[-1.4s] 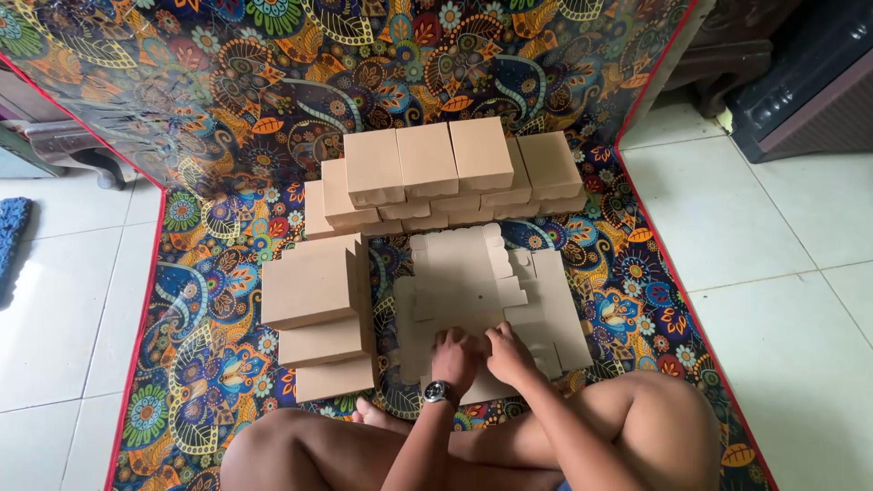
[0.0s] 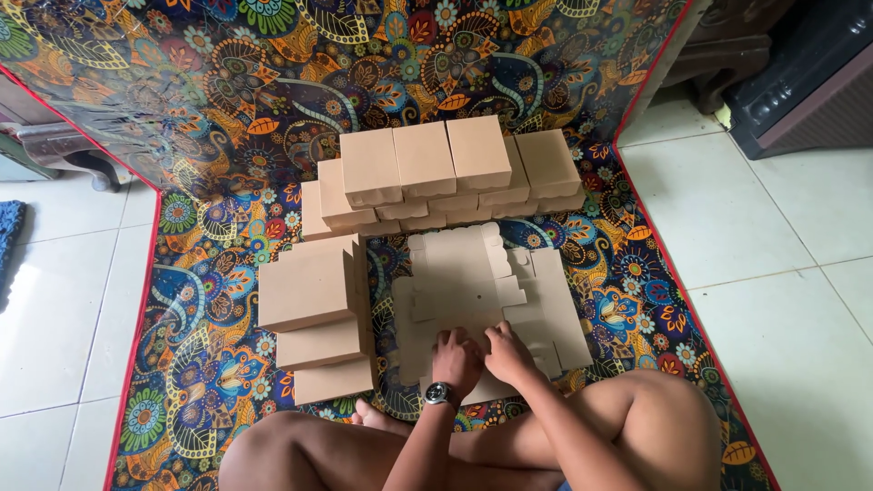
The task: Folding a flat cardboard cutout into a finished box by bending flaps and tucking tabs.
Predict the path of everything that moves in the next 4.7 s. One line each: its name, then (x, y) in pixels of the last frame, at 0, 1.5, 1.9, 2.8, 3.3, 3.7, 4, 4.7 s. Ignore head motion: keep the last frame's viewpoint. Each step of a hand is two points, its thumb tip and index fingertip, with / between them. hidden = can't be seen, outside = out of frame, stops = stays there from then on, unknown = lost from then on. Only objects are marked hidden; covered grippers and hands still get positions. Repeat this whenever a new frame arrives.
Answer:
left hand: (481, 355)/(477, 359) (479, 358)/(477, 361) (481, 359)/(480, 360) (442, 345)/(443, 326) (449, 365)/(445, 325) (453, 367)/(443, 326) (454, 362)/(430, 327) (445, 354)/(443, 342)
right hand: (491, 354)/(490, 335) (492, 356)/(489, 336) (494, 355)/(492, 336) (500, 312)/(508, 313) (499, 353)/(499, 317) (508, 356)/(500, 326) (508, 349)/(508, 315) (527, 349)/(522, 322)

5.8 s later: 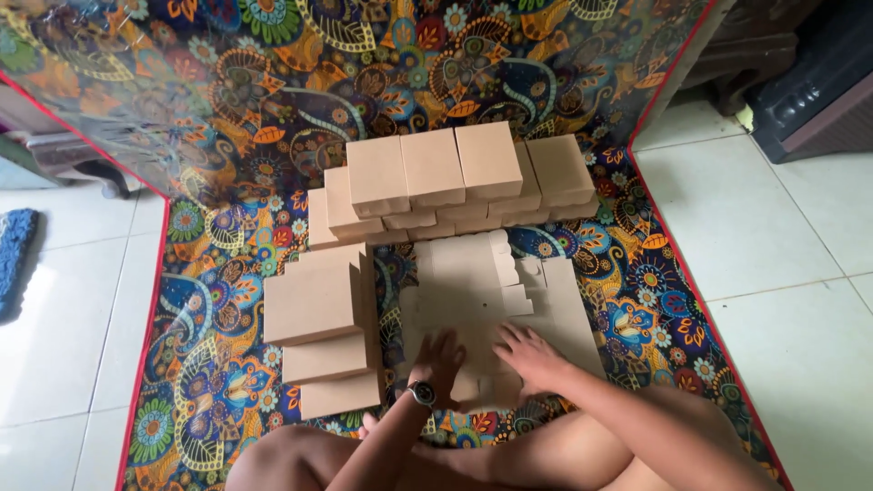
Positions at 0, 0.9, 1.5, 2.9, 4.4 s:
brown cardboard box cutout: (471, 319) (471, 318) (470, 331) (466, 333) (482, 385)
left hand: (462, 365)/(464, 346) (451, 384)/(465, 344) (483, 381)/(467, 376) (437, 348)/(434, 326) (429, 352)/(408, 350)
right hand: (522, 401)/(495, 346) (525, 412)/(494, 345) (497, 368)/(499, 356) (490, 350)/(488, 321) (511, 332)/(524, 318)

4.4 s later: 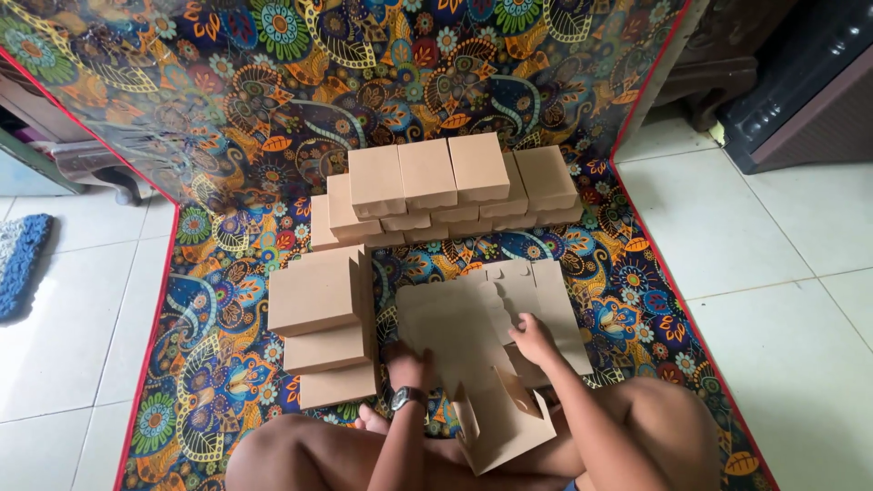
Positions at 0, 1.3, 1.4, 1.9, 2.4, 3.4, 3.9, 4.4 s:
brown cardboard box cutout: (480, 382) (483, 383) (483, 383) (482, 386) (484, 387) (480, 379) (464, 374) (470, 370)
left hand: (429, 349)/(409, 348) (458, 341)/(452, 317) (455, 337)/(451, 313) (453, 324)/(451, 306) (442, 340)/(451, 318) (439, 350)/(444, 335) (442, 341)/(443, 336) (431, 340)/(432, 353)
right hand: (509, 331)/(521, 319) (508, 340)/(499, 311) (508, 340)/(499, 312) (504, 340)/(495, 314) (499, 341)/(499, 320) (509, 335)/(501, 320) (547, 366)/(525, 360) (838, 476)/outside

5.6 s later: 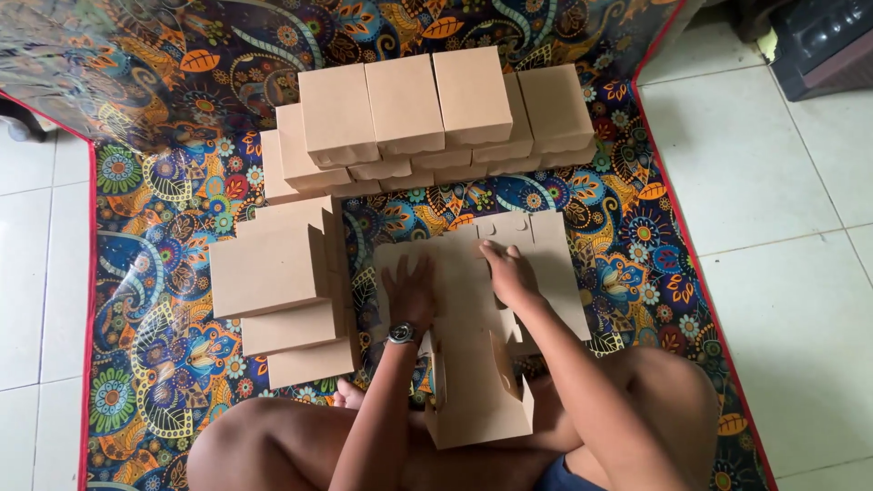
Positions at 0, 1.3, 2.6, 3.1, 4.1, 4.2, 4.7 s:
brown cardboard box cutout: (468, 341) (469, 291) (461, 281) (460, 286) (482, 300) (482, 297) (473, 286)
left hand: (427, 296)/(432, 261) (460, 369)/(460, 340) (450, 343)/(451, 311) (444, 349)/(452, 316) (450, 329)/(450, 287) (455, 323)/(452, 282) (458, 322)/(453, 289)
right hand: (487, 250)/(487, 252) (489, 332)/(474, 328) (483, 336)/(479, 296) (497, 354)/(484, 315) (522, 304)/(514, 305) (519, 301)/(512, 297) (481, 310)/(484, 277)

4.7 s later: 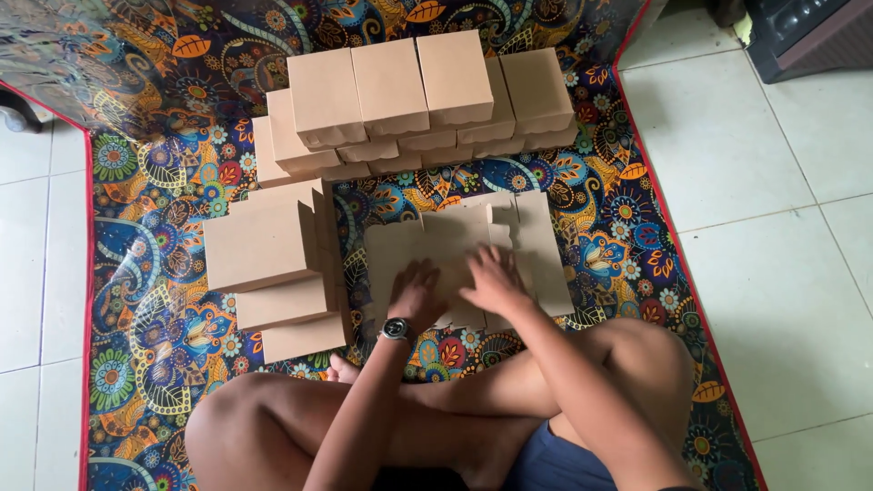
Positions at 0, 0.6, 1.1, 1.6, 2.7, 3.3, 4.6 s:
brown cardboard box cutout: (458, 266) (459, 277) (462, 272) (458, 286) (463, 297) (462, 301) (472, 304)
left hand: (445, 303)/(439, 271) (425, 321)/(422, 275) (447, 338)/(431, 328) (428, 239)/(409, 231) (426, 252)/(422, 238) (418, 246)/(424, 235) (451, 333)/(443, 308)
right hand: (466, 288)/(468, 256) (496, 311)/(506, 250) (508, 322)/(509, 314) (470, 221)/(493, 206) (456, 257)/(439, 232) (477, 231)/(477, 220) (486, 284)/(503, 275)

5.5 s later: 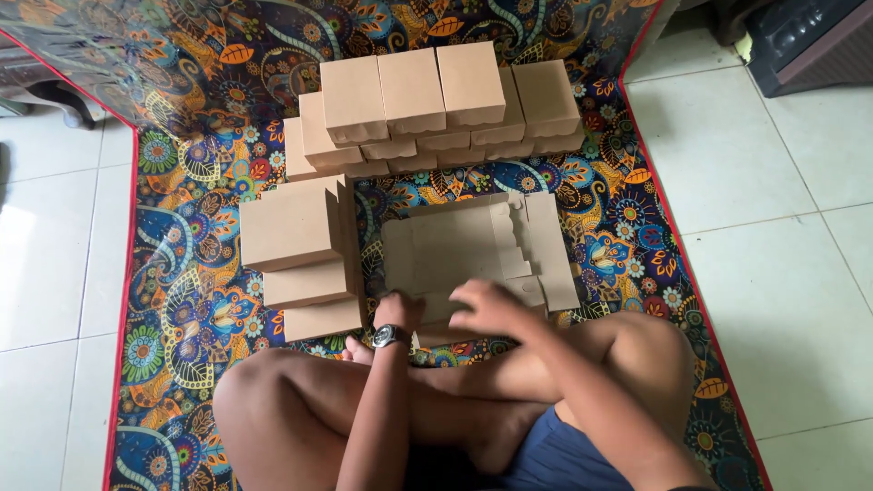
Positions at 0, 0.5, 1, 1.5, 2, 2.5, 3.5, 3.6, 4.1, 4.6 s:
brown cardboard box cutout: (464, 266) (470, 259) (477, 261) (479, 259) (482, 260) (484, 260) (481, 264) (480, 262) (468, 251) (458, 249)
left hand: (423, 305)/(407, 311) (424, 291)/(414, 291) (437, 306)/(423, 294) (437, 303)/(417, 293) (443, 306)/(427, 297) (439, 301)/(424, 298) (455, 312)/(446, 302) (450, 311)/(442, 298) (476, 305)/(451, 282) (468, 293)/(467, 290)
right hand: (460, 314)/(455, 295) (461, 309)/(469, 317) (450, 315)/(451, 311) (444, 313)/(450, 307) (445, 314)/(456, 308) (449, 310)/(450, 298) (459, 313)/(451, 307) (459, 313)/(454, 303) (506, 296)/(526, 277) (492, 302)/(500, 283)

